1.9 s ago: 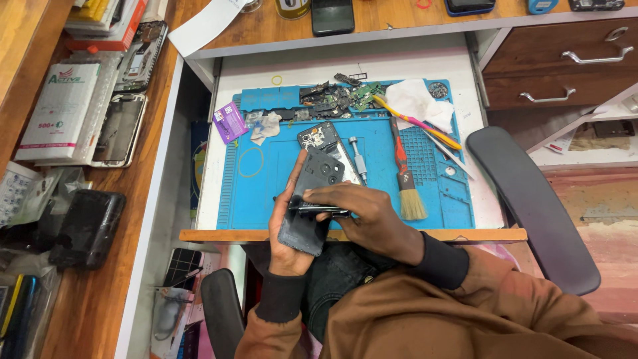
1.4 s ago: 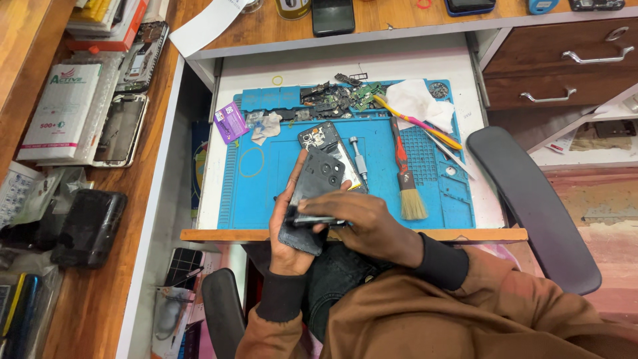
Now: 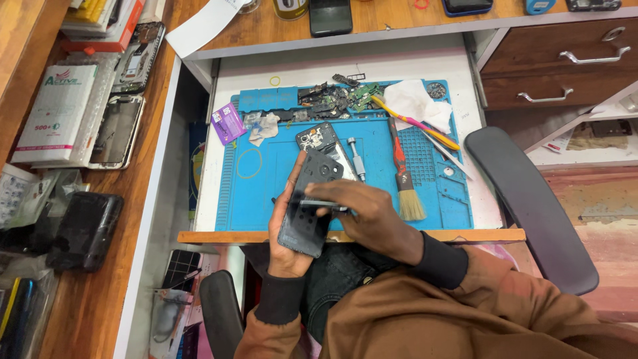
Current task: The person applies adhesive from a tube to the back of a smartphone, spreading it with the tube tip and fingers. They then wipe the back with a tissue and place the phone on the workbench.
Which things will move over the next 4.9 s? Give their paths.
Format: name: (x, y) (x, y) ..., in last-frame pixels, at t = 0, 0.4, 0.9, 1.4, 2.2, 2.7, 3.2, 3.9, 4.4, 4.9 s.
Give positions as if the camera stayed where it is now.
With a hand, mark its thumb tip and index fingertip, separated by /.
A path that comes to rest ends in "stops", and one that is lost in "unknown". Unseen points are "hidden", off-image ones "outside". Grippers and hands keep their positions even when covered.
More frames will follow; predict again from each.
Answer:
black phone back cover: (308, 207) (309, 204) (307, 207) (306, 206) (306, 206) (306, 206) (296, 219) (299, 220) stops
adhesive tube: (324, 204) (321, 211) (323, 202) (323, 197) (322, 199) (324, 195) (357, 157) (327, 198) stops
left hand: (286, 187)/(302, 156) (286, 184)/(303, 152) (283, 183)/(303, 150) (284, 186)/(301, 154) (283, 188)/(304, 161) (284, 184)/(300, 152) (272, 188)/(300, 151) (278, 181)/(310, 153) stops
right hand: (329, 207)/(312, 191) (325, 217)/(307, 200) (331, 205)/(309, 189) (331, 207)/(310, 184) (332, 205)/(310, 185) (336, 202)/(312, 178) (351, 162)/(344, 141) (333, 210)/(314, 184) stops

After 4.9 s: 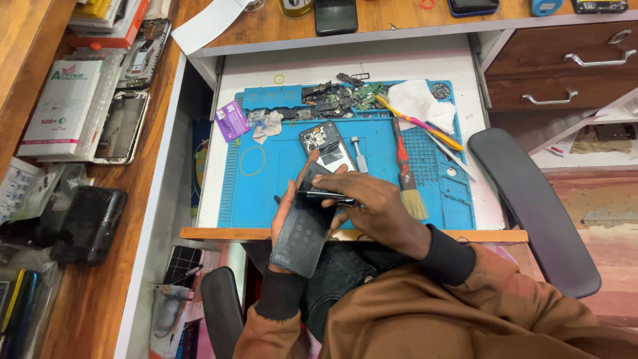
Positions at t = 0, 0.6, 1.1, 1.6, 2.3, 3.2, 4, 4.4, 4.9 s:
adhesive tube: (331, 196) (333, 191) (335, 188) (331, 194) (336, 183) (338, 181) (349, 169) stops
left hand: (286, 179)/(314, 150) (288, 178)/(312, 151) (292, 180)/(316, 151) (288, 175)/(315, 144) (291, 182)/(316, 156) (295, 180)/(318, 154) (298, 183)/(329, 162) stops
right hand: (335, 210)/(319, 182) (340, 199)/(321, 175) (344, 196)/(322, 172) (338, 205)/(318, 180) (341, 189)/(325, 167) (344, 186)/(328, 166) (355, 177)/(341, 152) stops

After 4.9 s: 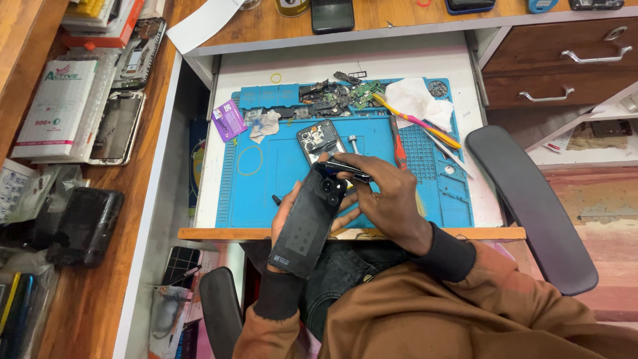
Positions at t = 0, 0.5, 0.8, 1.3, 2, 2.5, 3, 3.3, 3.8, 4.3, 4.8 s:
black phone back cover: (308, 219) (309, 219) (309, 219) (310, 218) (308, 219) (307, 220) (307, 220) (290, 217) (253, 217) (290, 213) (365, 166)
adhesive tube: (346, 170) (344, 174) (348, 170) (348, 171) (340, 188) (333, 202) (335, 193) (367, 151) (389, 181) (366, 174) (366, 174)
left hand: (298, 182)/(325, 157) (298, 180)/(327, 156) (296, 181)/(326, 158) (298, 184)/(329, 169) (289, 178)/(327, 157) (288, 173)/(327, 150) (288, 182)/(324, 160) (257, 198)/(264, 150) (200, 202)/(212, 158) (290, 223)/(233, 156) (293, 152)/(298, 145)
right hand: (356, 178)/(337, 154) (353, 179)/(336, 157) (357, 179)/(339, 157) (358, 179)/(338, 155) (348, 193)/(328, 173) (346, 205)/(322, 187) (347, 200)/(325, 178) (362, 145)/(351, 137) (370, 170)/(374, 154) (339, 181)/(301, 220) (399, 146)/(348, 150)

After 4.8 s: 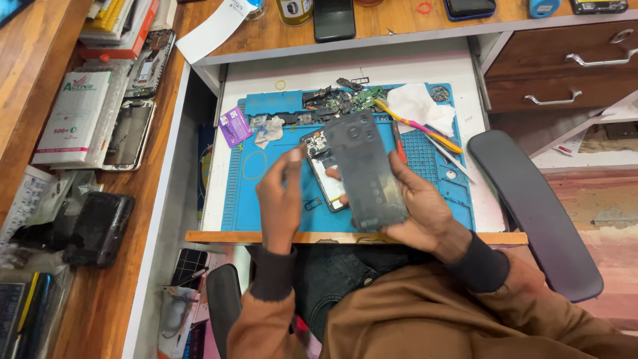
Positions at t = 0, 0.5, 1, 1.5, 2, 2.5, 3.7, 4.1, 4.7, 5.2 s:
black phone back cover: (365, 172) (369, 169) (365, 160) (358, 147) (310, 171) (317, 167) (302, 183) stops
smartphone body: (326, 172) (340, 177) (309, 162) (284, 181) (272, 186) (282, 187) (285, 184) (287, 184) (289, 186) (292, 183)
left hand: (295, 157)/(301, 150) (338, 121)/(319, 127) (302, 136)/(294, 126) (251, 160)/(273, 151) (248, 169)/(273, 146) (247, 172)/(276, 146) (241, 175)/(271, 143) (243, 175)/(273, 144) (252, 175)/(274, 142) (262, 173)/(275, 141)
right hand: (398, 152)/(348, 155) (393, 154)/(353, 155) (391, 149)/(354, 140) (379, 143)/(343, 135) (316, 207)/(314, 141) (321, 204)/(323, 143) (305, 213)/(306, 156) (305, 214)/(308, 160) stops

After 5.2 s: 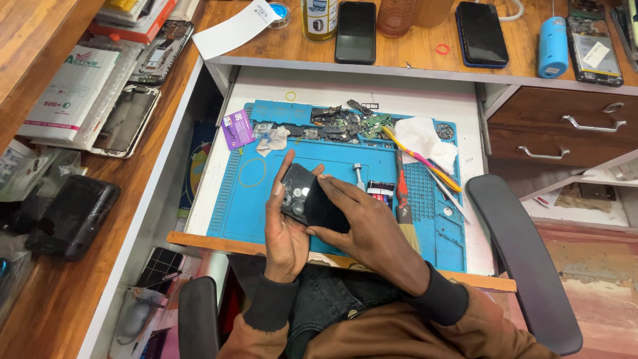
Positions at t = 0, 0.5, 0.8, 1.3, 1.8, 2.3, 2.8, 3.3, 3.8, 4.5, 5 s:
black phone back cover: (317, 201) (314, 198) (311, 198) (321, 204) (316, 209) (319, 208) (325, 212) (327, 213) (350, 214) (345, 202) (347, 199)
smartphone body: (315, 204) (314, 201) (311, 200) (321, 204) (316, 209) (319, 208) (325, 212) (327, 213) (350, 214) (345, 202) (347, 199)
left hand: (276, 186)/(292, 154) (291, 188)/(293, 178) (283, 186)/(286, 177) (286, 185)/(293, 177) (282, 186)/(291, 177) (284, 186)/(293, 179) (284, 188)/(295, 178) (275, 198)/(289, 178) (314, 202)/(324, 198) (319, 195)/(318, 198) (333, 205)/(321, 177)
right hand: (311, 235)/(323, 180) (313, 234)/(322, 178) (308, 235)/(316, 177) (626, 243)/(592, 142) outside/(599, 175) outside/(617, 186) (398, 91)/(342, 66) (322, 198)/(314, 154) (343, 177)/(332, 178) (350, 187)/(330, 176) (352, 185)/(337, 176)

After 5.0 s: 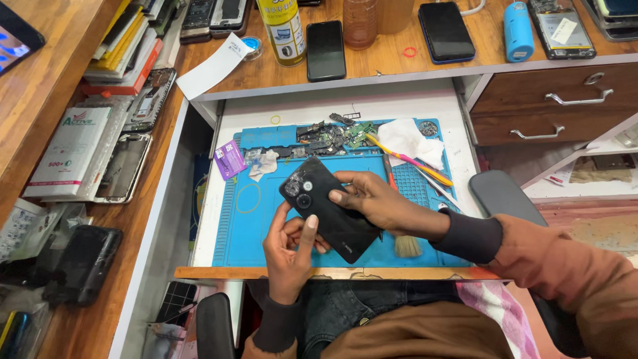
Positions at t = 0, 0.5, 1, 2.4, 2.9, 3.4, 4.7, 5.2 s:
black phone back cover: (330, 210) (347, 222) (348, 220) (291, 206) (297, 208) (292, 209) (299, 231) (292, 238)
smartphone body: (330, 210) (347, 222) (348, 220) (291, 206) (297, 208) (292, 209) (299, 231) (292, 238)
left hand: (315, 220)/(302, 193) (338, 232)/(323, 214) (341, 236)/(308, 199) (306, 218)/(275, 194) (304, 220)/(287, 202) (289, 222)/(280, 208) (282, 221)/(272, 215) (251, 228)/(256, 217)
right hand: (332, 196)/(319, 189) (336, 181)/(330, 205) (340, 169)/(329, 194) (330, 213)/(317, 213) (333, 209)/(324, 215) (325, 247)/(317, 213) (330, 220)/(330, 222) (326, 228)/(323, 227)

